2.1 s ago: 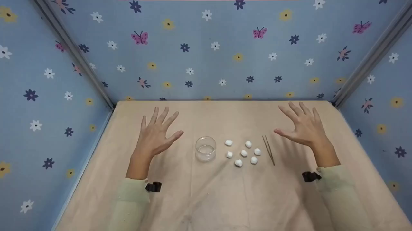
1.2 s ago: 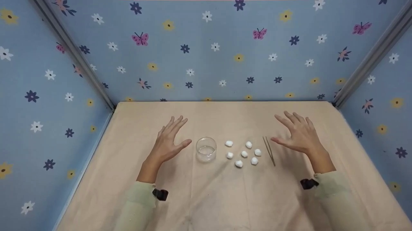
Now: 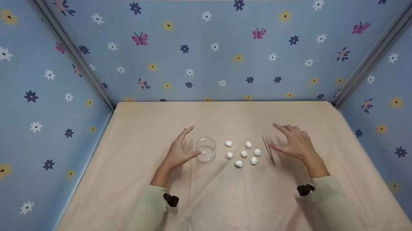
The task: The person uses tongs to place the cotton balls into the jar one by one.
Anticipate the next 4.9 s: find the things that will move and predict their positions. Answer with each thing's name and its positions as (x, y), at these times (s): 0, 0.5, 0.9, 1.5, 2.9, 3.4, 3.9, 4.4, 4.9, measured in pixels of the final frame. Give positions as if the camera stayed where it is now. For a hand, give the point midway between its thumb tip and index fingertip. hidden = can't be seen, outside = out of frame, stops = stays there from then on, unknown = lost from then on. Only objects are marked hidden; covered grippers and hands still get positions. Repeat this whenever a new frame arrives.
left hand: (192, 136) (196, 142) (197, 144) stops
right hand: (267, 131) (266, 137) (265, 141) (263, 145) (266, 147) stops

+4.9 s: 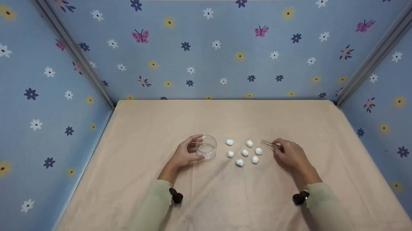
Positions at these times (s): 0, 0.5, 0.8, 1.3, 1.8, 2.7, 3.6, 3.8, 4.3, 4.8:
metal tweezers: (273, 144) (271, 143) (269, 142) (264, 144) (262, 144) (261, 144) (261, 144) (261, 143) (262, 141) (260, 139)
right hand: (269, 143) (267, 142) (265, 142) (260, 142) (257, 142) (258, 144) (258, 143) (259, 142) (260, 139) (258, 138)

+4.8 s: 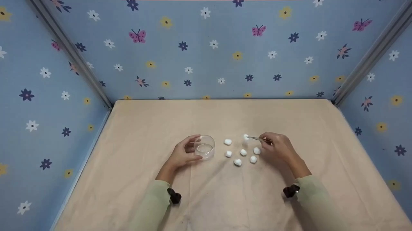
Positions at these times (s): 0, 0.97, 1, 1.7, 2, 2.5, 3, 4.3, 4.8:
metal tweezers: (258, 139) (253, 138) (253, 138) (245, 136) (242, 135) (235, 135) (229, 136) (222, 140) (222, 140)
white cotton ball: (246, 137) (240, 137) (240, 137) (232, 134) (229, 133) (222, 133) (215, 136) (209, 140) (207, 155)
right hand: (256, 138) (250, 137) (250, 137) (242, 135) (239, 134) (232, 133) (225, 135) (219, 138) (220, 138)

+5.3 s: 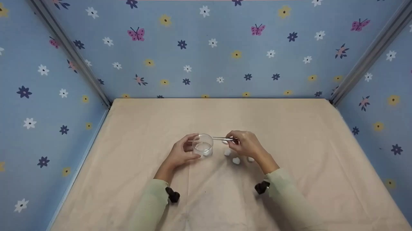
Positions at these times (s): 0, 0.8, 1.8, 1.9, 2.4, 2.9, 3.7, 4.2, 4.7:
metal tweezers: (225, 139) (235, 138) (238, 137) (238, 137) (236, 139) stops
right hand: (223, 137) (232, 136) (235, 136) (235, 136) (234, 138) stops

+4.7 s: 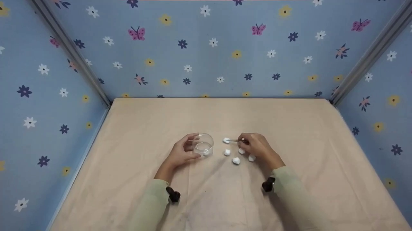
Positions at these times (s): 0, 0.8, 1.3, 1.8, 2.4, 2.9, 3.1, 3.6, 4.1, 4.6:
metal tweezers: (237, 141) (239, 136) (241, 133) (240, 132) (238, 131) (233, 132) (231, 133) (224, 135) (220, 137) (217, 138)
white cotton ball: (226, 140) (228, 137) (229, 133) (228, 132) (226, 131) (221, 131) (219, 132) (212, 134) (208, 137) (204, 138)
right hand: (234, 139) (236, 135) (238, 132) (237, 131) (235, 130) (231, 130) (228, 131) (222, 133) (218, 135) (215, 136)

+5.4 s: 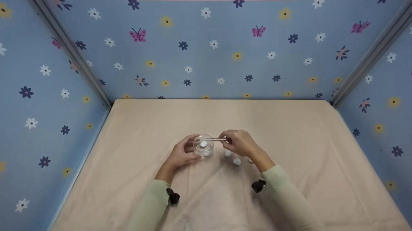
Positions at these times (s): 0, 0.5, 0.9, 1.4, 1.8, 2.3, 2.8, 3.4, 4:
metal tweezers: (218, 139) (224, 138) (229, 138) (237, 139) (240, 139) (240, 144) (240, 148) (239, 151) (239, 152)
right hand: (217, 137) (222, 136) (227, 137) (235, 136) (238, 138) (238, 142) (238, 146) (238, 149) (238, 150)

